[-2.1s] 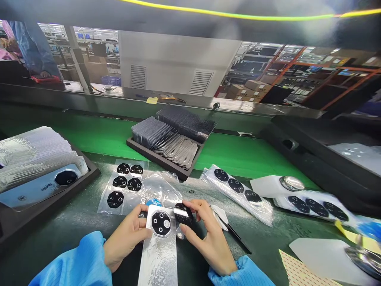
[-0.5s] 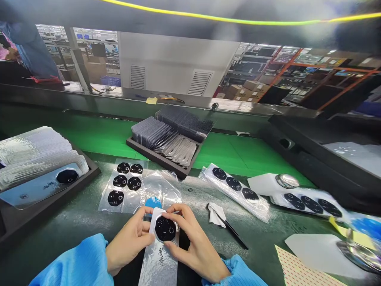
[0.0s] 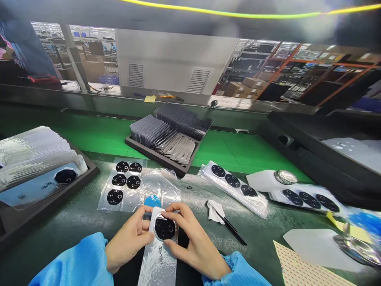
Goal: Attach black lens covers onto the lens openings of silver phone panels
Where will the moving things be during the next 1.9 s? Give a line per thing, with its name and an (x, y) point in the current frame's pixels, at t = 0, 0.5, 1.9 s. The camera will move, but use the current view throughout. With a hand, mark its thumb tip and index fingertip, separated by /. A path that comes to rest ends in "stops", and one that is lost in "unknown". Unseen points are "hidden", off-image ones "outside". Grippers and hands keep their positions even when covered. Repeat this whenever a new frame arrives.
silver phone panel: (160, 251) (159, 251) (149, 255)
left hand: (161, 237)/(159, 217) (160, 235)/(160, 213) (157, 216)/(161, 212)
right hand: (172, 239)/(161, 216) (171, 240)/(161, 217) (169, 221)/(163, 213)

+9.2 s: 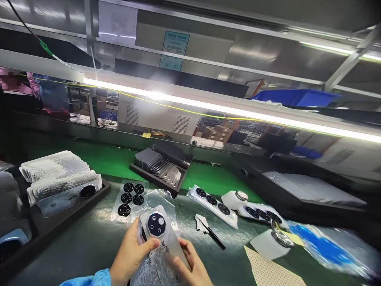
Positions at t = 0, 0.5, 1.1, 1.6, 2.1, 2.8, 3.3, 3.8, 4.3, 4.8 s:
silver phone panel: hidden (136, 266) (117, 273) (105, 282) (107, 267) stops
silver phone panel: hidden (144, 268) (151, 275) (151, 275) (138, 279) (141, 265) stops
silver phone panel: hidden hidden (161, 274) outside (166, 281) (159, 281) (164, 279) stops
silver phone panel: (166, 248) (165, 268) (179, 274) (161, 282) (185, 279) (187, 283) (195, 282) stops
small white wipe: (202, 224) (202, 224) (202, 224) (202, 224) (202, 224) (202, 224) (202, 224) (199, 225) (178, 247) (172, 251)
black tweezers: (212, 234) (212, 234) (212, 234) (212, 234) (212, 234) (212, 234) (212, 234) (210, 232) (197, 267) (196, 272)
left hand: (160, 238)/(155, 217) (150, 258)/(149, 244) (124, 245)/(122, 248) (106, 250)/(105, 234) outside/(137, 279) outside unknown

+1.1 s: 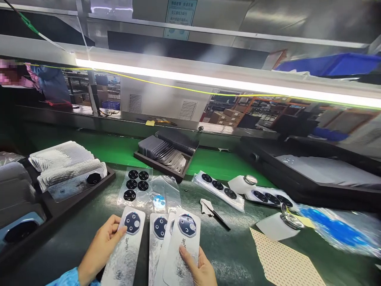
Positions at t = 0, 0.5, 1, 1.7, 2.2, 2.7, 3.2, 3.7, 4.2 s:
silver phone panel: (123, 250) (113, 258) (113, 245) stops
silver phone panel: (156, 251) (156, 251) (144, 255) (146, 231) stops
silver phone panel: (166, 250) (147, 261) (171, 256) (164, 257) (168, 255) stops
silver phone panel: (182, 250) (165, 258) (188, 256) (189, 260) (196, 258) stops
small white wipe: (207, 207) (207, 207) (207, 207) (207, 207) (207, 207) (202, 207) (181, 228) (175, 231) (175, 241)
black tweezers: (217, 216) (217, 216) (217, 216) (217, 216) (217, 216) (213, 214) (200, 245) (199, 249) (198, 254)
left hand: (129, 226)/(128, 229) (113, 231)/(112, 217) outside/(143, 255) outside/(172, 266) unknown
right hand: (181, 243)/(180, 235) (171, 253)/(167, 244) (190, 254)/(182, 245) (196, 248)/(188, 242) (214, 223)/(214, 217) (210, 211)/(205, 206) (191, 241)/(182, 227) (191, 243)/(182, 232) (189, 248)/(183, 240)

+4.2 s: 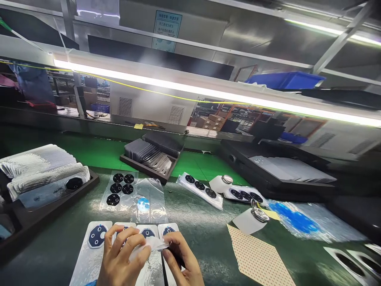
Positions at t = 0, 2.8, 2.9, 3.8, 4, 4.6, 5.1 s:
small white wipe: (155, 244) hidden hidden (173, 235) (173, 235) (174, 237) (178, 236)
left hand: (141, 248)/(151, 250) outside/(162, 282) outside/(163, 283) outside/(178, 273) stops

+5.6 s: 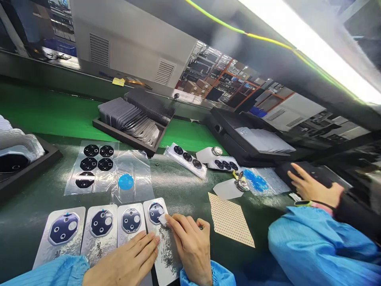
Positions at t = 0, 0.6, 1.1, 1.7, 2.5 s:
small white wipe: (163, 219) (163, 217) (165, 214) (178, 195) (165, 170)
black tweezers: hidden hidden hidden (192, 207) (178, 178)
left hand: outside/(163, 253) outside/(162, 252) outside/(164, 252) (140, 278)/(164, 251) (148, 263)/(165, 249)
right hand: (174, 221)/(165, 215) (174, 221)/(165, 215) (178, 218)/(170, 213) (185, 199)/(179, 194) (172, 173)/(167, 170)

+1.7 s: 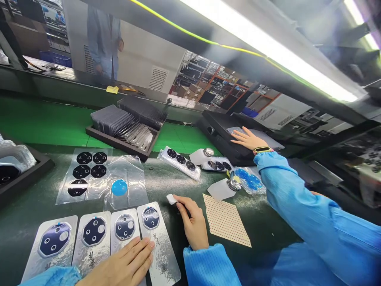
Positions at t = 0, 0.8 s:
small white wipe: (171, 199) (159, 174)
black tweezers: (186, 210) (171, 182)
left hand: outside/(158, 258) (142, 271)/(159, 255)
right hand: (179, 202)/(172, 197) (166, 177)/(160, 174)

